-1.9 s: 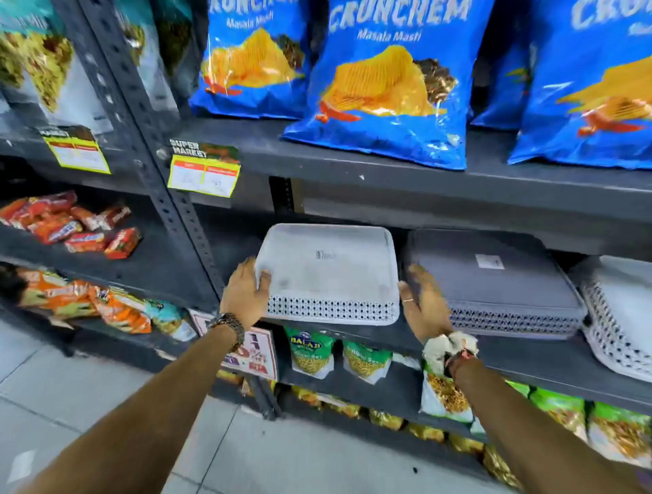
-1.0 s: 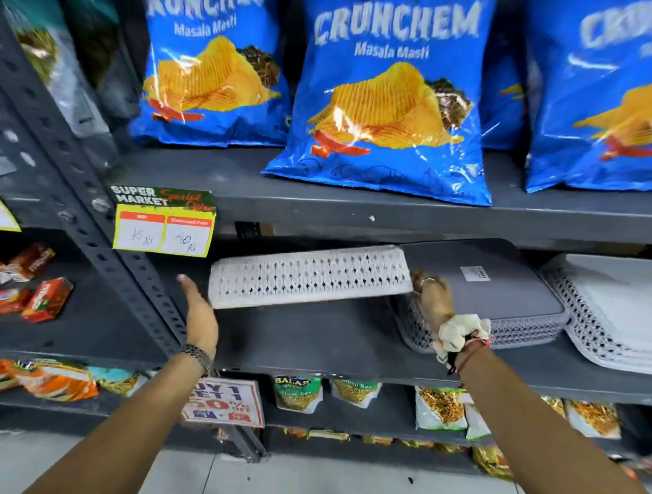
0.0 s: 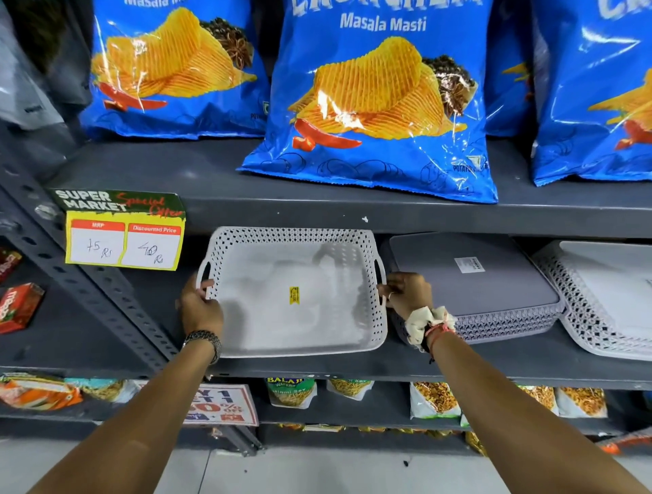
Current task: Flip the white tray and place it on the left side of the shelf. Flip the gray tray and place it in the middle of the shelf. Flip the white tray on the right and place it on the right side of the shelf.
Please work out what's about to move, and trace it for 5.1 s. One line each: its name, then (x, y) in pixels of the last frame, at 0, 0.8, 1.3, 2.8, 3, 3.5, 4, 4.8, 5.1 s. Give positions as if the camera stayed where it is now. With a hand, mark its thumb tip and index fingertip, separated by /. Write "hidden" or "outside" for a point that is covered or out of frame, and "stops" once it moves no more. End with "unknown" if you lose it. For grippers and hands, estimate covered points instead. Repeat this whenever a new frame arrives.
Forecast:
white perforated plastic tray: (293, 293) (266, 294) stops
gray perforated plastic tray: (472, 285) (472, 285) (479, 288) (492, 292) (485, 292) (479, 303) stops
white perforated plastic tray: (613, 295) (613, 295) (613, 295) (613, 295) (613, 295) (613, 295) (613, 295) (622, 302) outside
left hand: (200, 308)/(203, 275) (323, 293)/(327, 269) (427, 285)/(412, 288) (399, 291)/(405, 284) (392, 295)/(403, 283) (433, 292)/(428, 268) (547, 304)/(550, 285) (611, 290)/(578, 290) (636, 268)/(604, 263)
right hand: (383, 288)/(383, 281) (530, 332)/(519, 313) (567, 288)/(561, 290) (588, 286)/(579, 286) (578, 290)/(570, 284) (612, 305)/(596, 287) outside outside outside

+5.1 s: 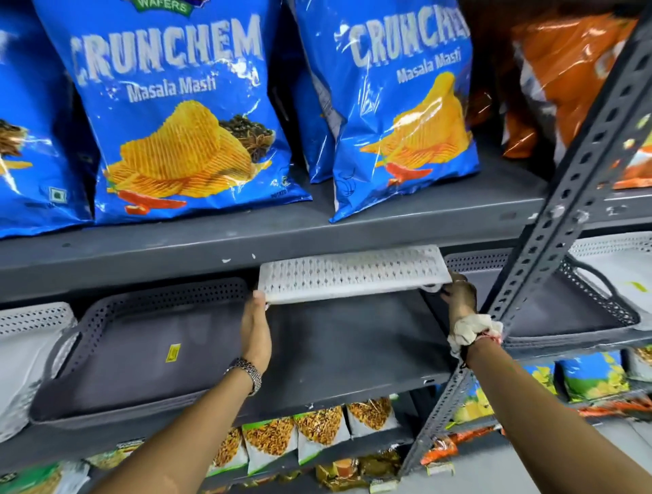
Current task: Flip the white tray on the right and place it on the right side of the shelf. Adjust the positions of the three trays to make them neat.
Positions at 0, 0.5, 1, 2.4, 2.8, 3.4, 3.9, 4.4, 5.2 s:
white perforated plastic tray: (18, 367) (18, 367) (18, 367) (18, 367) (0, 378) (4, 376) outside (13, 344) (16, 327)
gray perforated plastic tray: (158, 351) (158, 351) (158, 351) (158, 351) (155, 348) (158, 349) (166, 345) (173, 314) (176, 303)
white perforated plastic tray: (352, 276) (346, 286) (350, 305) (333, 310) (309, 317) (308, 319) (313, 317) (304, 291) (301, 283)
left hand: (256, 294)/(262, 289) (253, 298)/(261, 287) (257, 321)/(269, 300) (46, 372)/(19, 345) (49, 374)/(35, 354) (50, 374)/(49, 351) (64, 359)/(64, 366) (82, 323)/(85, 328) (88, 316)/(85, 315)
right hand: (448, 279)/(437, 279) (431, 269)/(426, 268) (439, 289)/(435, 281) (261, 324)/(277, 312) (247, 341)/(252, 349) (244, 338)/(250, 339) (249, 335)/(258, 346) (244, 301)/(257, 303) (247, 298)/(257, 297)

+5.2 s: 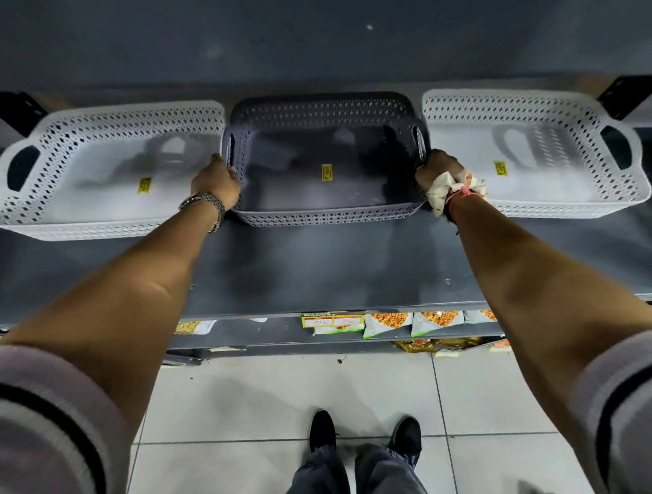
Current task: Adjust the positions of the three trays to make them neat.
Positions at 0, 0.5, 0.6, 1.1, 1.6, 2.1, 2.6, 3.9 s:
white perforated plastic tray: (124, 171) (111, 200) (105, 210) (85, 240) (83, 243) (66, 249) (60, 253) (67, 255)
gray perforated plastic tray: (327, 163) (329, 191) (329, 202) (329, 229) stops
white perforated plastic tray: (523, 155) (535, 183) (541, 193) (552, 219) (557, 222) (577, 228) (567, 230) (575, 235)
left hand: (229, 167)/(219, 165) (228, 204)/(221, 200) (226, 214)/(220, 209) (219, 245)/(215, 235) (220, 245)/(214, 236) (215, 237)/(195, 214) (196, 275)/(196, 251) (245, 303)/(268, 280)
right hand: (423, 168)/(428, 169) (429, 201)/(434, 203) (431, 212)/(435, 213) (434, 236)/(441, 239) (437, 237)/(443, 240) (426, 239)/(441, 210) (384, 297)/(368, 282) (492, 310)/(477, 265)

